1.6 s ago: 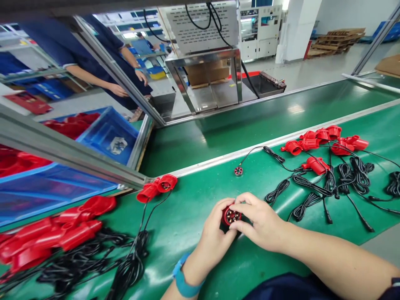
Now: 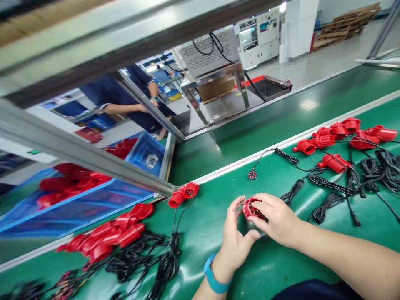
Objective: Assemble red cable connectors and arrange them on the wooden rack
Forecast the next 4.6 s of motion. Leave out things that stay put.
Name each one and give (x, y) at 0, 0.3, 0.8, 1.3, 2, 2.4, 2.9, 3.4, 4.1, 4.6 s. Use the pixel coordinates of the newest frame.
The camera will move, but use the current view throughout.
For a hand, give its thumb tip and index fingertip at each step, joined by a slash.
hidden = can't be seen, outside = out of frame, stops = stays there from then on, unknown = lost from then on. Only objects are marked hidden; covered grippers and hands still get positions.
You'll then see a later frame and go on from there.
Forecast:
red connector with black cable: (252, 208) (251, 204) (245, 212) (245, 212) (242, 210) (236, 212) (242, 217) stops
left hand: (256, 229)/(240, 199) (238, 213)/(236, 198) (249, 213)/(245, 201) (251, 214)/(244, 201) (243, 210)/(240, 198) (242, 212)/(240, 202) (246, 220)/(247, 208) (246, 217)/(249, 211) stops
right hand: (250, 214)/(248, 211) (248, 211)/(248, 207) (249, 219)/(242, 211) (246, 231)/(238, 211) (249, 228)/(241, 204) (251, 219)/(252, 222) (252, 214)/(254, 220) (250, 215)/(256, 226) (250, 215)/(252, 223) (251, 214)/(250, 218)

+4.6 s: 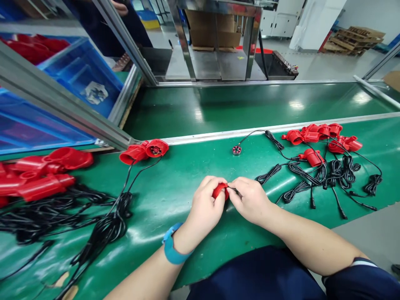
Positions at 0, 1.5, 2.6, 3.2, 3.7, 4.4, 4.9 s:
red connector with black cable: (221, 192) (217, 188) (272, 163) (295, 149) (298, 149) stops
red plastic connector housing: (45, 187) (45, 187) (45, 187) (33, 185) (44, 166) (215, 178) (210, 181)
small round motor with black cable: (237, 150) (237, 150) (237, 150) (237, 150) (237, 150) (288, 149) (231, 181)
left hand: (220, 189)/(228, 186) (222, 193)/(224, 184) (62, 172)/(35, 182) (68, 179)/(13, 192) (81, 158)/(51, 172) (227, 184)/(214, 171) (217, 177)/(213, 171)
right hand: (229, 189)/(227, 192) (229, 188)/(227, 193) (281, 158)/(281, 161) (309, 149)/(307, 151) (253, 158)/(249, 151) (278, 160)/(278, 155) (227, 190)/(230, 182)

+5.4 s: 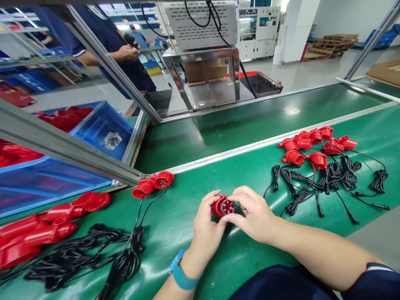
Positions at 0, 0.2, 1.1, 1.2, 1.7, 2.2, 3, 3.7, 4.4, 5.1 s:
red plastic connector housing: (220, 207) (222, 207) (221, 208) (220, 211) (221, 209) (222, 209) (221, 208) (222, 209) (223, 211) (228, 215)
small round motor with black cable: (227, 207) (227, 208) (221, 210) (220, 211) (221, 209) (224, 209) (222, 209) (222, 210) (223, 211) (229, 214)
left hand: (226, 210)/(220, 199) (226, 211)/(220, 201) (228, 212)/(218, 204) (227, 212)/(217, 204) (230, 210)/(215, 203) (229, 210)/(221, 200) (226, 209)/(216, 201) (228, 211)/(218, 200) (235, 212)/(223, 201) (240, 218)/(233, 204)
right hand: (222, 219)/(224, 203) (221, 219)/(225, 205) (227, 217)/(222, 207) (226, 218)/(222, 204) (222, 224)/(221, 207) (219, 227)/(222, 210) (216, 244)/(216, 214) (220, 238)/(219, 214) (224, 238)/(220, 216) (227, 242)/(228, 218)

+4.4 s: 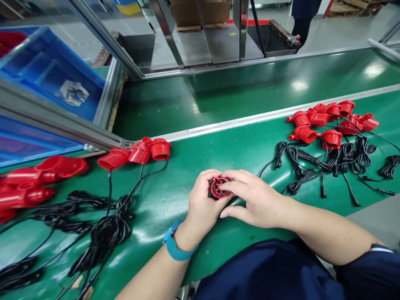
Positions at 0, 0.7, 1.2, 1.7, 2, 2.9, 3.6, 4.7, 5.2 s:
red plastic connector housing: (220, 187) (225, 191) (223, 187) (225, 175) (228, 169) (207, 180) (213, 184) (218, 188) (217, 187)
small round motor with black cable: (220, 187) (227, 190) (223, 188) (229, 174) (230, 168) hidden hidden hidden hidden
left hand: (233, 188)/(220, 176) (238, 195)/(232, 180) (235, 189)/(228, 178) (232, 198)/(216, 166) (218, 192)/(212, 164) (215, 182)/(212, 171) (218, 188)/(218, 175) (221, 184)/(227, 180) (220, 184)/(225, 181)
right hand: (220, 216)/(216, 193) (223, 219)/(225, 194) (222, 223)/(217, 191) (223, 184)/(224, 175) (231, 173)/(229, 165) (223, 189)/(223, 194) (225, 186)/(226, 193) (226, 184)/(230, 191) (227, 183)/(229, 190)

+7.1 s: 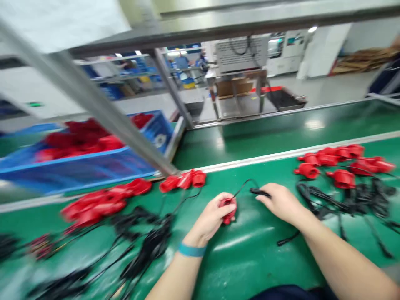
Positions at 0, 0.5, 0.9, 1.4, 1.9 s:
red plastic connector housing: (228, 210) (237, 206) (244, 203) (251, 200) (256, 195)

